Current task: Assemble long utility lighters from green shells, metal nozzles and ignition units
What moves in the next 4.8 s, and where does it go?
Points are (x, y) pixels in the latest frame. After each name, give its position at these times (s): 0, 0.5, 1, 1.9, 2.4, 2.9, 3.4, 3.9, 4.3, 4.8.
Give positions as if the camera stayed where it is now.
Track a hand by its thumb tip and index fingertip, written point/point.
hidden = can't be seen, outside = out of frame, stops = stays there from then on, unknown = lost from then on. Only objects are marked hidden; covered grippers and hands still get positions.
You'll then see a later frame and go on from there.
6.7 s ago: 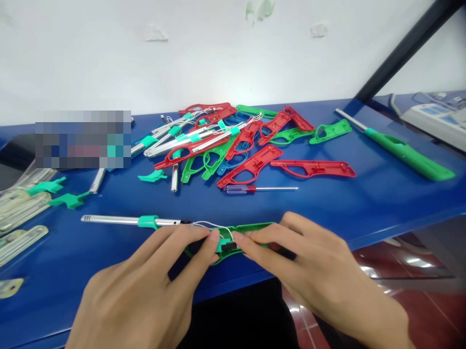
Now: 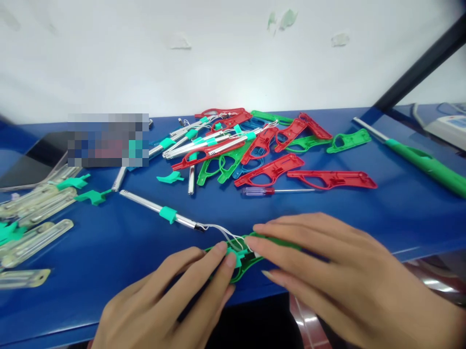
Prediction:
green lighter shell half with teal trigger and igniter: (249, 251) (250, 251) (255, 252) (264, 253) (263, 253) (264, 254) (266, 255) (254, 259) (255, 255) (257, 261)
metal nozzle tube with teal collar and white wires: (162, 210) (162, 210) (162, 210) (162, 210) (162, 210) (162, 210) (162, 210) (162, 210) (165, 222) (156, 244)
left hand: (203, 286)/(233, 270) (196, 285)/(236, 268) (187, 295)/(237, 261) (226, 301)/(248, 274) (219, 298)/(241, 278) (229, 283)/(246, 279) (229, 288)/(249, 286) unknown
right hand: (281, 266)/(242, 251) (292, 279)/(254, 260) (282, 263)/(259, 245) (277, 266)/(263, 252) (277, 264)/(258, 245) (272, 263)/(257, 244) (272, 268)/(256, 246) (272, 264)/(259, 240) (272, 260)/(260, 239) (273, 269)/(264, 233)

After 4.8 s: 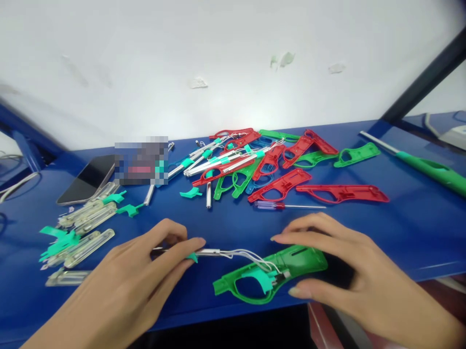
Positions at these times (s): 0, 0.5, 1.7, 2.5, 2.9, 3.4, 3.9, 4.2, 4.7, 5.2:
green lighter shell half with teal trigger and igniter: (272, 271) (266, 272) (268, 257) (270, 258) (270, 259) (271, 260) (272, 260) (272, 260) (270, 262) (270, 256)
metal nozzle tube with teal collar and white wires: (181, 252) (178, 254) (191, 246) (190, 253) (189, 251) (190, 252) (191, 252) (191, 255) stops
left hand: (185, 259)/(203, 240) (184, 261)/(203, 246) (197, 254)/(214, 233) (190, 261)/(222, 243) (187, 260)/(222, 241) (208, 258)/(223, 242) (212, 256)/(222, 245) (212, 260)/(224, 248) stops
right hand: (288, 279)/(277, 244) (232, 268)/(230, 261) (236, 242)/(233, 247) (240, 240)/(233, 246) (238, 241)/(234, 246) (238, 237)/(239, 248) (240, 237)/(240, 249) (240, 239)/(240, 251) (237, 248)/(235, 250) (235, 241)/(239, 250)

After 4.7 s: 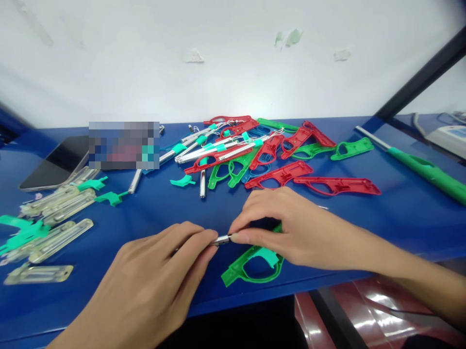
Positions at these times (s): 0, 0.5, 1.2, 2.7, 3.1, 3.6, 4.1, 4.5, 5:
metal nozzle tube with teal collar and white wires: (179, 251) (182, 249) (181, 256) (184, 265) (184, 270) (182, 270) (182, 269) (183, 259) (182, 254)
left hand: (205, 254)/(216, 241) (206, 253)/(218, 241) (213, 250)/(221, 239) (220, 253)/(229, 252) (220, 251)/(230, 261) (224, 250)/(233, 260) (224, 252)/(231, 259) (214, 257)/(228, 253) (212, 254)/(223, 249)
right hand: (233, 240)/(230, 241) (231, 232)/(234, 241) (229, 232)/(235, 240) (236, 251)/(240, 248) (235, 256)/(238, 255) (240, 253)/(235, 253) (238, 251)/(238, 254) (238, 246)/(243, 255) (239, 246)/(244, 255)

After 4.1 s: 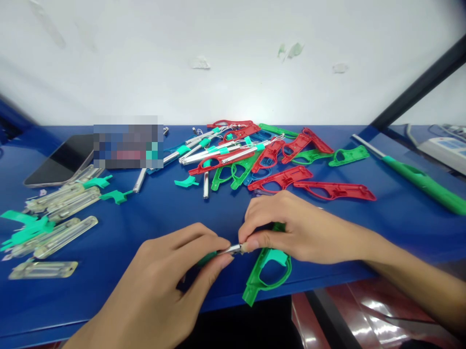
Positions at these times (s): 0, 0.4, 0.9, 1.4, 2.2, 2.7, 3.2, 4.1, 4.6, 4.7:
green lighter shell half with teal trigger and igniter: (274, 252) (275, 251) (278, 252) (281, 253) (281, 253) (280, 252) (277, 253) (262, 242) stops
metal nozzle tube with teal collar and white wires: (188, 266) (188, 257) (187, 252) (183, 251) (188, 255) (187, 257) (184, 260) (174, 257) (173, 269) (174, 269)
left hand: (228, 250)/(234, 258) (218, 256)/(231, 252) (215, 252)/(226, 248) (215, 255)/(227, 250) (209, 255)/(230, 245) (219, 255)/(232, 243) (224, 252)/(234, 245) (210, 251)/(227, 234) (200, 271)/(227, 248) (194, 271)/(227, 250)
right hand: (240, 250)/(240, 254) (241, 245)/(245, 254) (242, 245)/(247, 254) (244, 248)/(249, 254) (246, 237)/(249, 252) (244, 245)/(245, 252) (243, 241)/(245, 253) (258, 268)/(245, 230) (257, 268)/(246, 235) (258, 268)/(247, 235)

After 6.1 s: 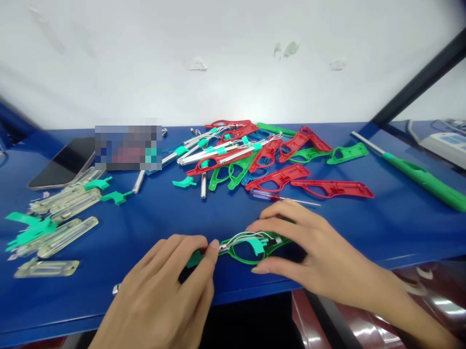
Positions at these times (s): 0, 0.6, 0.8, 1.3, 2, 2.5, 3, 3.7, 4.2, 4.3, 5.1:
green lighter shell half with teal trigger and igniter: (259, 243) (258, 244) (258, 244) (260, 241) (271, 242) (275, 245) (277, 245) (277, 244) (278, 243) stops
metal nozzle tube with teal collar and white wires: (172, 267) (170, 258) (170, 260) (170, 259) (174, 265) (179, 251) (181, 251) (183, 248) (183, 249) (184, 249) (189, 247)
left hand: (196, 271)/(219, 250) (194, 258)/(218, 249) (201, 255)/(219, 256) (208, 256)/(237, 239) (232, 249)/(253, 244) (228, 259)/(256, 252) (255, 249)/(256, 257) (254, 242)/(253, 251) (246, 236)/(251, 252) (247, 233)/(251, 251) (257, 243)/(252, 257)
right hand: (254, 268)/(247, 237) (261, 251)/(248, 229) (247, 243)/(240, 236) (243, 238)/(240, 239) (274, 250)/(263, 227) (277, 257)/(271, 243) (276, 255)/(272, 242) (276, 255)/(270, 242) (277, 255)/(271, 240) (277, 255)/(271, 240) (277, 254)/(277, 243)

